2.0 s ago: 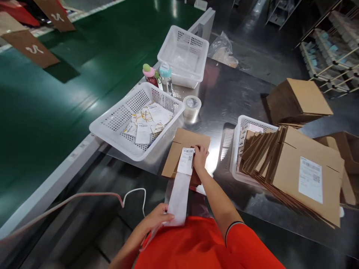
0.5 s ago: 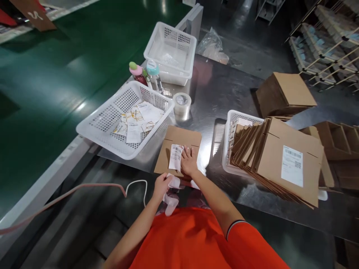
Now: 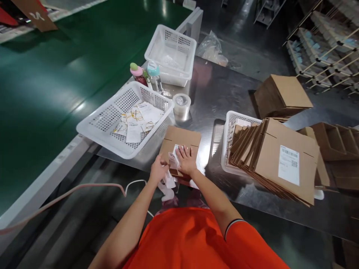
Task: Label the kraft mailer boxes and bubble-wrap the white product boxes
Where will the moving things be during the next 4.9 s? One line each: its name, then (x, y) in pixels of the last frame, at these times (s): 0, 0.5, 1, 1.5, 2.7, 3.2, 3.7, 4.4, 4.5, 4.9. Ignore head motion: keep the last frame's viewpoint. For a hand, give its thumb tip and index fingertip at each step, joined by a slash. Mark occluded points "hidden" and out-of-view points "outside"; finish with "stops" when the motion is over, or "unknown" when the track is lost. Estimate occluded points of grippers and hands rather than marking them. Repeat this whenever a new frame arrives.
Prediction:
flat kraft mailer box: (179, 151) (179, 151) (179, 151) (179, 151) (179, 151) (185, 150) (295, 160) (303, 167) stops
white shipping label: (177, 156) (177, 156) (177, 156) (177, 156) (177, 156) (185, 154) (293, 163) (299, 168) stops
white shipping label: (170, 173) (171, 180) (168, 183) (168, 188) (165, 173) (171, 164) (195, 174) (207, 178) (207, 178) (205, 179)
white label backing strip: (167, 189) (158, 199) (164, 189) (161, 193) (158, 198) (169, 198) (184, 222) (186, 230) (185, 228) (190, 230)
left hand: (168, 165)/(167, 156) (168, 178)/(169, 177) (170, 176)/(173, 169) (165, 182)/(170, 178) (162, 177)/(163, 178) (170, 169)/(170, 170) (200, 185)/(195, 178) (195, 203)/(188, 198) (193, 201)/(187, 196) (198, 200)/(191, 196)
right hand: (177, 164)/(176, 150) (173, 166)/(171, 155) (172, 165)/(170, 154) (172, 165)/(170, 154) (182, 160)/(189, 150) (195, 164)/(199, 161) (322, 181)/(334, 182) (212, 180)/(212, 184) (211, 180)/(212, 184) (208, 180)/(210, 173)

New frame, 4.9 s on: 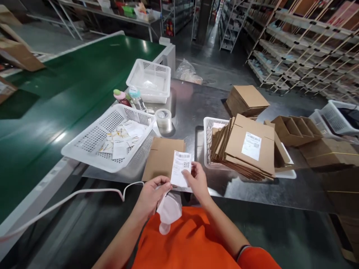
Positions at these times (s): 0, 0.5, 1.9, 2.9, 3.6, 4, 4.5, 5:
white shipping label: (181, 169) (164, 177) (167, 171) (168, 172) (169, 172) (171, 173) (171, 166) (169, 173)
white label backing strip: (169, 208) (170, 204) (171, 206) (172, 205) (172, 204) (170, 197) (173, 199) (171, 205)
left hand: (173, 183)/(170, 184) (173, 182)/(171, 184) (171, 186)/(166, 187) (173, 183)/(172, 186) (174, 182)/(171, 182) (169, 182)/(166, 177) (170, 182)/(173, 185) (171, 186)/(170, 192)
right hand: (185, 170)/(188, 165) (173, 182)/(169, 183) (179, 175)/(179, 179) (174, 183)/(176, 188) (173, 181)/(175, 186) (174, 180)/(175, 185) (172, 182)/(172, 185) (173, 183)/(174, 188)

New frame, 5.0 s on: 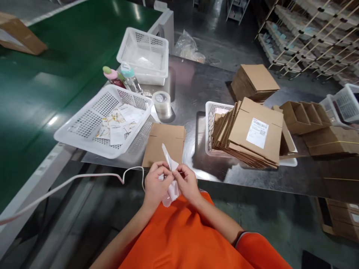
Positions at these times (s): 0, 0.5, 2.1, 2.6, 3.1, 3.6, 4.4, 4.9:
white shipping label: (169, 160) (173, 163) (179, 145) (168, 147) (166, 147) (167, 148) (166, 151) (166, 151)
white label backing strip: (172, 191) (173, 192) (136, 193) (133, 196) (131, 197) (134, 197) (144, 191) (143, 192)
left hand: (172, 173)/(171, 179) (168, 175)/(168, 179) (120, 188)/(111, 193) (123, 195)/(122, 194) (125, 192)/(130, 186) (126, 193)/(131, 187) (143, 176)/(147, 159) (145, 174)/(147, 156)
right hand: (174, 170)/(175, 175) (173, 170)/(177, 175) (185, 147)/(186, 147) (159, 158)/(159, 156) (160, 158)/(159, 155) (159, 160)/(158, 156) (158, 150)/(159, 139) (156, 160)/(156, 146)

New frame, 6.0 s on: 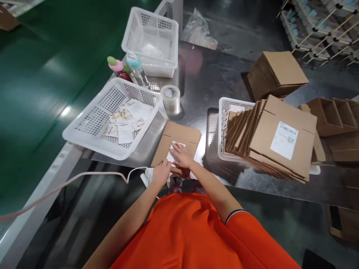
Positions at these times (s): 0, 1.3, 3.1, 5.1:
flat kraft mailer box: (177, 147) (177, 147) (279, 124) (271, 137)
stack of flat kraft boxes: hidden hidden (180, 161) (208, 202)
white shipping label: (284, 140) (284, 140) (274, 140) (282, 150)
white label backing strip: (149, 178) (164, 188) hidden hidden
left hand: (168, 166)/(169, 166) (164, 175)/(163, 175) unknown
right hand: (172, 163)/(169, 150) (169, 163)/(169, 149) (323, 160)/(338, 156) (204, 198)/(213, 190)

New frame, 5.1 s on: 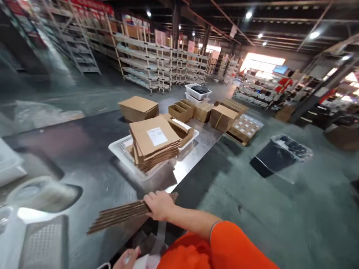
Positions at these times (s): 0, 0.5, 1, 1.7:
stack of flat kraft boxes: (132, 211) (250, 189) (254, 184) (249, 109)
white label backing strip: hidden (207, 204) (224, 169) (232, 132)
right hand: (145, 214)/(146, 201) (248, 197)/(251, 195) (258, 190)/(259, 195) (253, 113)/(251, 114)

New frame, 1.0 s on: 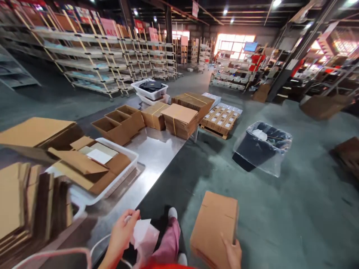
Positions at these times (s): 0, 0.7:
stack of flat kraft boxes: (214, 228) (196, 104)
white label backing strip: (144, 239) (172, 149)
left hand: (142, 208)/(137, 218) (171, 136)/(171, 145)
right hand: (224, 230)/(228, 234) (207, 107)/(208, 109)

